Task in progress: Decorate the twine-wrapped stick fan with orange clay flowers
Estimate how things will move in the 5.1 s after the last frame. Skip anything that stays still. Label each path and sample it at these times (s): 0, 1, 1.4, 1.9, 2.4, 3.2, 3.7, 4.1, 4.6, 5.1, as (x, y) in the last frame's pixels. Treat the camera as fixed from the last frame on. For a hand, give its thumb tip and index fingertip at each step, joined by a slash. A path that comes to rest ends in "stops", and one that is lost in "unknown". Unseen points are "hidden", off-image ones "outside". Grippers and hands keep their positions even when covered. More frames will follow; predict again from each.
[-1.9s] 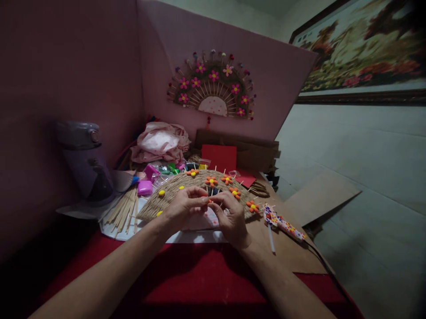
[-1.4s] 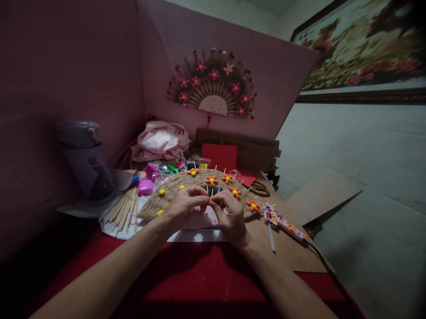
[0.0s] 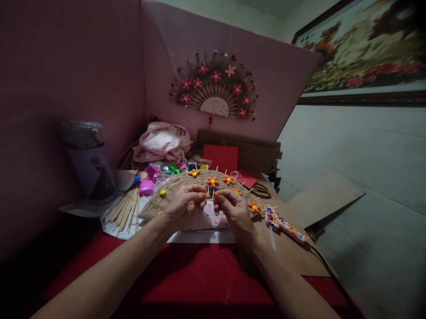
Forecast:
small orange clay petal: (216, 196) (212, 203) stops
left hand: (208, 195)/(205, 191) (214, 199)/(207, 205) (214, 198)/(207, 206) (213, 197)/(207, 207) (215, 200)/(208, 207) (212, 196)/(207, 196) (212, 198)/(206, 198) (211, 197)/(205, 196) (209, 194)/(204, 196) (207, 195)/(208, 195)
right hand: (219, 196)/(216, 196) (211, 205)/(212, 204) (210, 205)/(210, 201) (213, 203)/(211, 204) (212, 204)/(213, 202) (216, 199)/(213, 198) (210, 203)/(211, 203) (216, 198)/(216, 200) (209, 204)/(209, 205) (213, 201)/(214, 199)

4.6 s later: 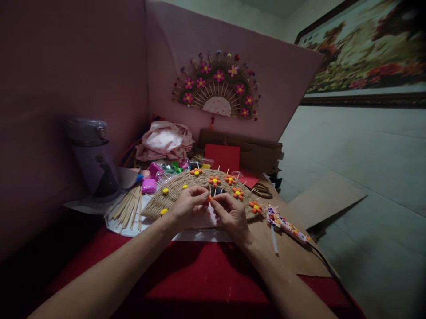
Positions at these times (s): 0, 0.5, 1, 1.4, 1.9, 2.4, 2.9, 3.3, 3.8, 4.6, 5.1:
left hand: (212, 193)/(207, 195) (210, 194)/(210, 194) (216, 196)/(211, 201) (212, 189)/(207, 200) (217, 198)/(208, 206) (217, 197)/(210, 205) (215, 194)/(210, 205) (204, 178)/(221, 202) (216, 191)/(213, 205) (217, 196)/(213, 203) (215, 196)/(210, 202)

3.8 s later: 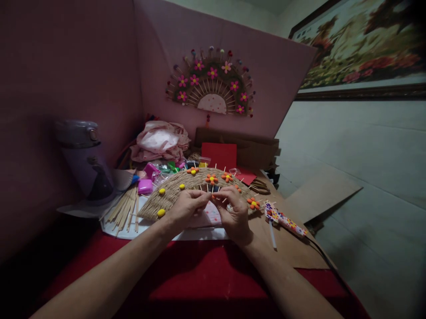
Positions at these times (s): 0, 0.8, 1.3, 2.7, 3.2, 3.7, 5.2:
small orange clay petal: (213, 197) (213, 197) (212, 197) (213, 197) (211, 196) (212, 196) (197, 170)
left hand: (211, 190)/(210, 204) (213, 195)/(210, 201) (212, 194)/(207, 201) (213, 194)/(207, 200) (212, 194)/(208, 199) (214, 195)/(207, 201) (179, 166)/(185, 162)
right hand: (215, 199)/(213, 197) (214, 199)/(212, 197) (215, 199)/(213, 198) (212, 202)/(212, 200) (214, 200)/(213, 199) (213, 200)/(211, 199) (198, 173)/(200, 173)

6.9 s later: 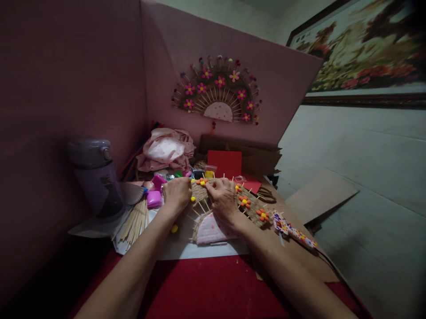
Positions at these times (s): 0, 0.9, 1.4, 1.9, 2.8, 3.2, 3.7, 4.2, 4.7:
left hand: (186, 187)/(189, 189) (187, 187)/(190, 189) (187, 186)/(190, 189) (188, 186)/(190, 190) (205, 185)/(212, 172) (227, 208)/(227, 200) (222, 211)/(214, 211) (217, 209)/(209, 206) (218, 206)/(215, 205)
right hand: (210, 191)/(205, 183) (209, 193)/(203, 184) (211, 193)/(204, 184) (210, 191)/(204, 183) (205, 214)/(205, 208) (214, 211)/(216, 208) (212, 213)/(212, 213) (213, 212)/(212, 212) (216, 207)/(215, 207)

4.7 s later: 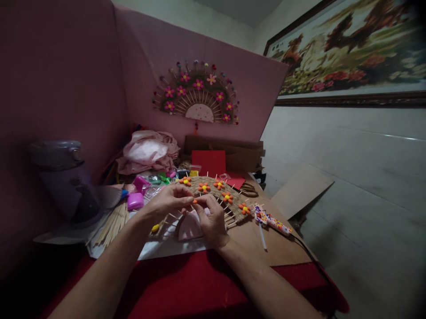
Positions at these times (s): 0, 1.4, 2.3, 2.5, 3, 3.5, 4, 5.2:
orange clay lump: hidden hidden hidden (186, 193) (189, 199) (192, 206) hidden hidden
left hand: (196, 201)/(194, 201) (192, 205)/(192, 202) (190, 190)/(191, 186) (191, 188)/(192, 189) (200, 195)/(193, 206) (200, 191)/(195, 206) (200, 196)/(193, 207) (199, 194)/(191, 204)
right hand: (195, 203)/(194, 203) (193, 207)/(192, 205) (196, 204)/(195, 204) (198, 201)/(196, 197) (198, 202)/(200, 200) (201, 200)/(200, 201) (202, 199)/(200, 197) (202, 200)/(198, 196)

